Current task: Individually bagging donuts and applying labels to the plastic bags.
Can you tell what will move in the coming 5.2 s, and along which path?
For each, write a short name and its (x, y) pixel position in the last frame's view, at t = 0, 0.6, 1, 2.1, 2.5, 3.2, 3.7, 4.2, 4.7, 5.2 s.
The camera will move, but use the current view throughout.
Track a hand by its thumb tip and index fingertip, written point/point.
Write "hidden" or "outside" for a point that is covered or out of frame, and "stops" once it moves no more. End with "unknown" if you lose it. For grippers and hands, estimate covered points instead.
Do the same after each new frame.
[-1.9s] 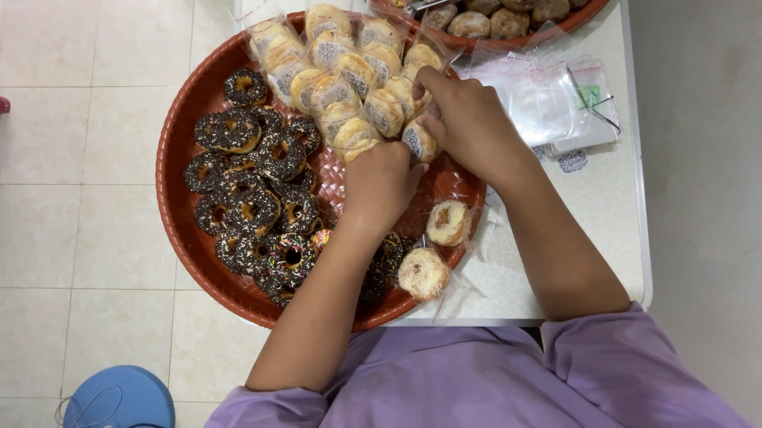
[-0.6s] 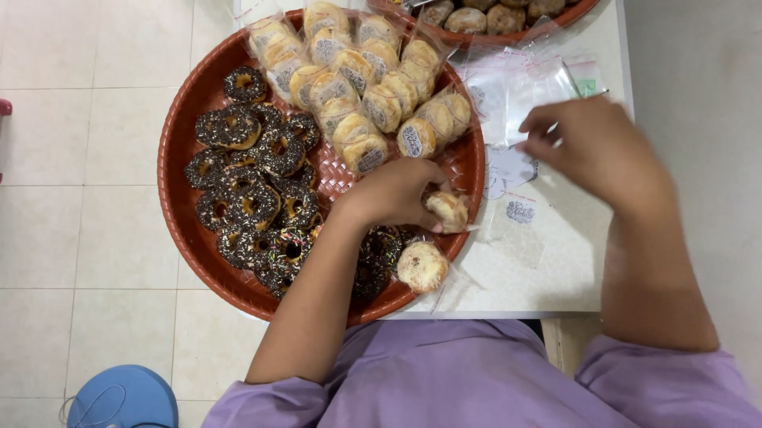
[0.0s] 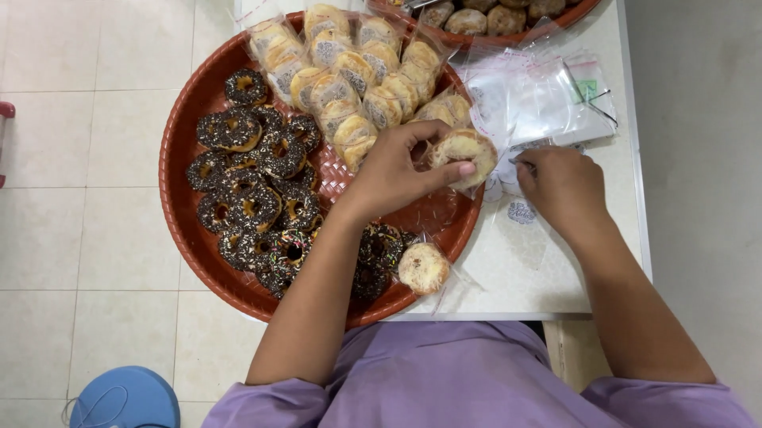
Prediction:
bagged pale ring donut: (463, 158) (457, 146) (458, 145) (462, 150) (461, 150) (465, 141) (465, 138) (464, 137) (463, 132) (500, 87)
round printed label sticker: (517, 163) (578, 45) (514, 69) (492, 112) (485, 131) (473, 125) (468, 132) (467, 133) (465, 132) (496, 90)
left hand: (471, 169)/(463, 146) (461, 150)/(451, 120) (464, 150)/(460, 136) (469, 160)/(465, 132) (470, 161)/(465, 137) (472, 168)/(465, 117) (470, 169)/(458, 110) (468, 170)/(457, 111) (469, 166)/(458, 110) (432, 113)/(426, 128)
right hand: (520, 169)/(521, 166) (582, 39)/(588, 27) (525, 59)/(523, 56) (506, 105)/(503, 95) (499, 126)/(496, 120) (491, 117)/(487, 107) (492, 128)/(486, 118) (492, 127)/(484, 123) (488, 121)/(487, 118) (504, 78)/(515, 72)

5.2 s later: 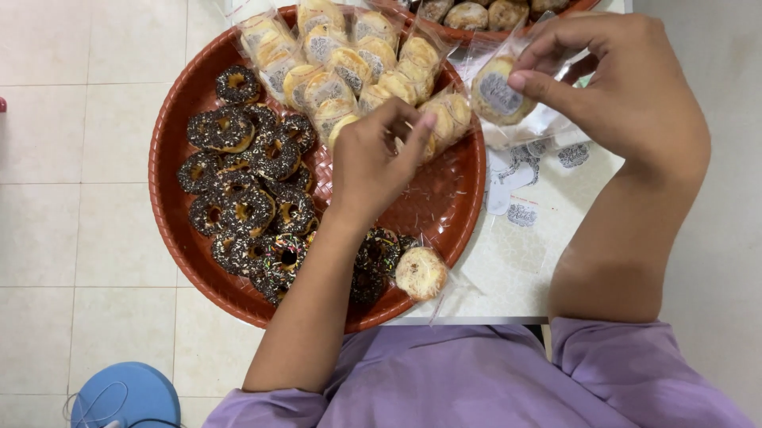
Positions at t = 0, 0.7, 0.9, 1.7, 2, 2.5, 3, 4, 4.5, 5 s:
bagged pale ring donut: (504, 90) (474, 163) (467, 177) (457, 172) stops
bagged pale crumb-topped donut: (420, 273) (420, 273) (420, 273) (420, 273) (419, 275) (458, 220) (469, 166) (471, 167) (463, 156) (459, 149)
round printed label sticker: (499, 93) (469, 161) (464, 178) (451, 169) (451, 169) hidden hidden hidden hidden hidden
left hand: (431, 117)/(425, 131) (435, 191)/(422, 181) (443, 204)/(430, 189) (434, 198)/(434, 182) (434, 193)/(435, 180) (437, 164)/(478, 204) (471, 188)/(473, 166) (473, 190)/(471, 160) (460, 178)/(456, 136) (469, 172)/(458, 125)
right hand: (508, 80)/(519, 73) (484, 155)/(488, 163) (486, 161)/(496, 171) (473, 291)/(437, 248) (451, 300)/(431, 266) (481, 204)/(476, 202) (490, 140)/(473, 114) (540, 68)/(533, 67) (500, 213)/(506, 186) (518, 167)/(536, 165)

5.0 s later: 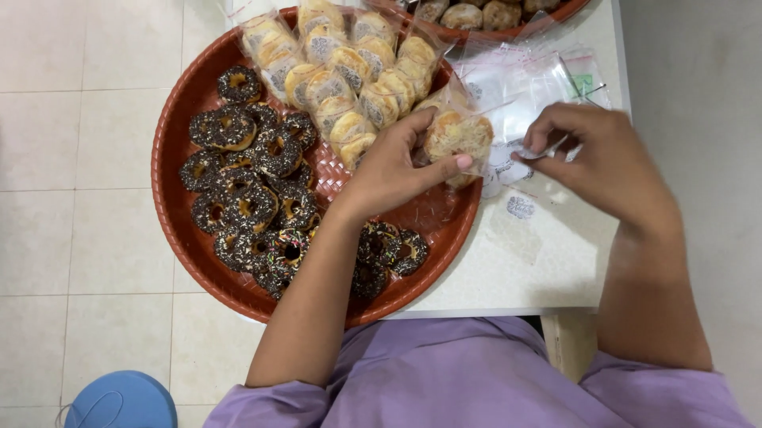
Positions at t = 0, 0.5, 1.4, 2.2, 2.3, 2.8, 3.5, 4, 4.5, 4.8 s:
bagged pale crumb-topped donut: (458, 140) (454, 140) (470, 152) (472, 157) (472, 157) (472, 157) (463, 141) stops
round printed label sticker: (530, 152) (528, 120) (517, 80) (515, 124) (509, 131) (491, 146) (479, 124) (480, 121) (476, 133) (474, 138)
left hand: (469, 162)/(456, 119) (465, 162)/(452, 125) (472, 170)/(473, 149) (473, 174)/(472, 151) (473, 173)/(473, 152) (474, 172)/(472, 155) (465, 151)/(460, 141) (465, 149)/(462, 132) stops
right hand: (515, 159)/(532, 156) (528, 146)/(534, 98) (512, 60)/(527, 48) (503, 117)/(513, 93) (499, 122)/(506, 99) (486, 135)/(492, 114) (500, 127)/(507, 86) (494, 124)/(497, 83) (498, 124)/(497, 86) (495, 125)/(491, 92)

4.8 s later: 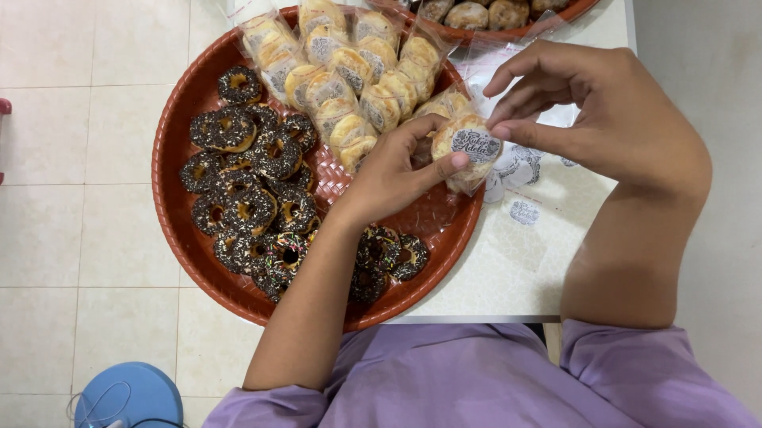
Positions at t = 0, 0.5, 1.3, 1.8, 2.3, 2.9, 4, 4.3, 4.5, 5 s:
bagged pale crumb-topped donut: (466, 147) (465, 145) (466, 146) (468, 148) (470, 150) (469, 151) (453, 138) (451, 142) (449, 139) (443, 132)
round printed label sticker: (475, 146) (470, 149) (471, 155) (471, 157) (475, 160) (472, 159) (457, 152) (454, 159) (453, 156) hidden
left hand: (467, 157)/(462, 140) (466, 156)/(463, 136) (465, 158)/(459, 143) (469, 163)/(462, 152) (463, 155)/(460, 131) (460, 147)/(461, 125) (445, 126)/(439, 123) (451, 132)/(444, 128) (453, 131)/(441, 130) (453, 136)/(445, 134)
right hand: (496, 133)/(493, 98) (483, 137)/(479, 105) (487, 140)/(478, 109) (487, 134)/(490, 93) (482, 135)/(486, 87) (473, 122)/(487, 80) (445, 125)/(457, 124) (461, 131)/(471, 128) (464, 128)/(473, 127) (460, 100)/(468, 122)

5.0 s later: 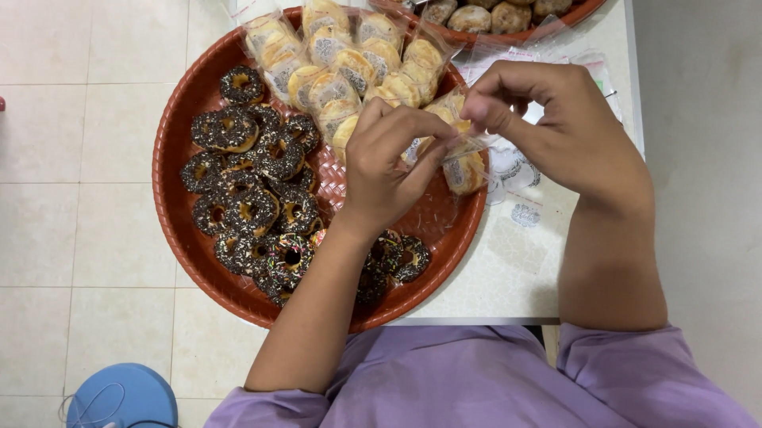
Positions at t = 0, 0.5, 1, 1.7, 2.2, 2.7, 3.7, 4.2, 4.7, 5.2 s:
bagged pale crumb-topped donut: (448, 133) (446, 133) (443, 135) (440, 124) (431, 128) (437, 114) (430, 104) (420, 88) (415, 75) (415, 82)
left hand: (458, 137)/(450, 136) (452, 132)/(445, 136) (456, 133)/(446, 123) (408, 108)/(390, 86) (396, 103)/(379, 85) (397, 98)/(389, 68) (389, 99)/(392, 108) (384, 98)/(384, 110) (374, 105)/(373, 120) (379, 116)/(360, 77)
right hand: (466, 102)/(472, 124) (448, 146)/(465, 139) (453, 125)/(478, 134) (621, 58)/outside (452, 113)/(459, 106) (461, 82)/(469, 91) (461, 73)/(476, 86) (457, 78)/(461, 91) (458, 82)/(476, 101) (448, 100)/(479, 102)

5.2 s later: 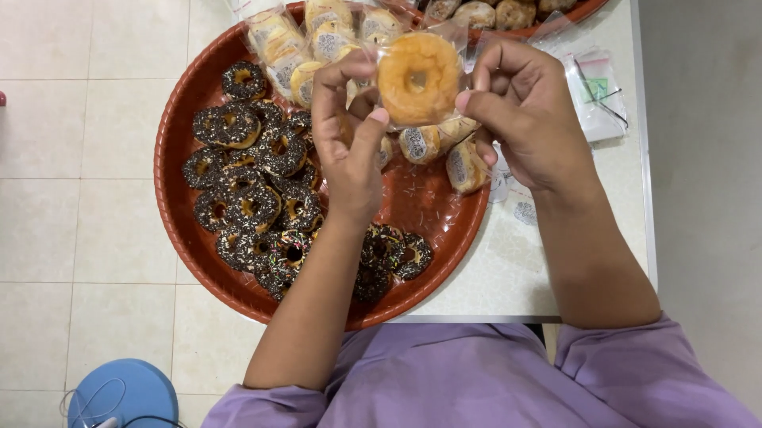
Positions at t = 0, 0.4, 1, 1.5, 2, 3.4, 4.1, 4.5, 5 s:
bagged pale ring donut: (467, 168) (467, 168) (467, 168) (467, 168) (467, 168) (467, 168) (467, 168) (470, 169) (485, 156)
bagged pale crumb-topped donut: (419, 78) (430, 91) (444, 92) (448, 87) (463, 85) (387, 170) (400, 193) stops
round printed label sticker: (456, 168) (456, 168) (456, 168) (456, 168) (456, 168) hidden hidden (458, 169) (474, 157)
round printed label sticker: hidden hidden hidden hidden (450, 89) hidden (393, 187) (393, 187) hidden
left hand: (382, 112)/(364, 73) (391, 104)/(404, 79) (387, 102)/(407, 71) (396, 108)/(407, 67) (413, 106)/(416, 111) (317, 99)/(326, 91) (322, 98)/(327, 93) (326, 99)/(334, 93) (454, 128)/(446, 76)
right hand: (452, 98)/(483, 99) (444, 83)/(464, 87) (520, 84)/(496, 39) (463, 89)/(459, 55) (466, 100)/(477, 55) (406, 176)/(401, 163) (417, 140)/(424, 121) (462, 165)/(516, 157) (489, 139)/(492, 144)

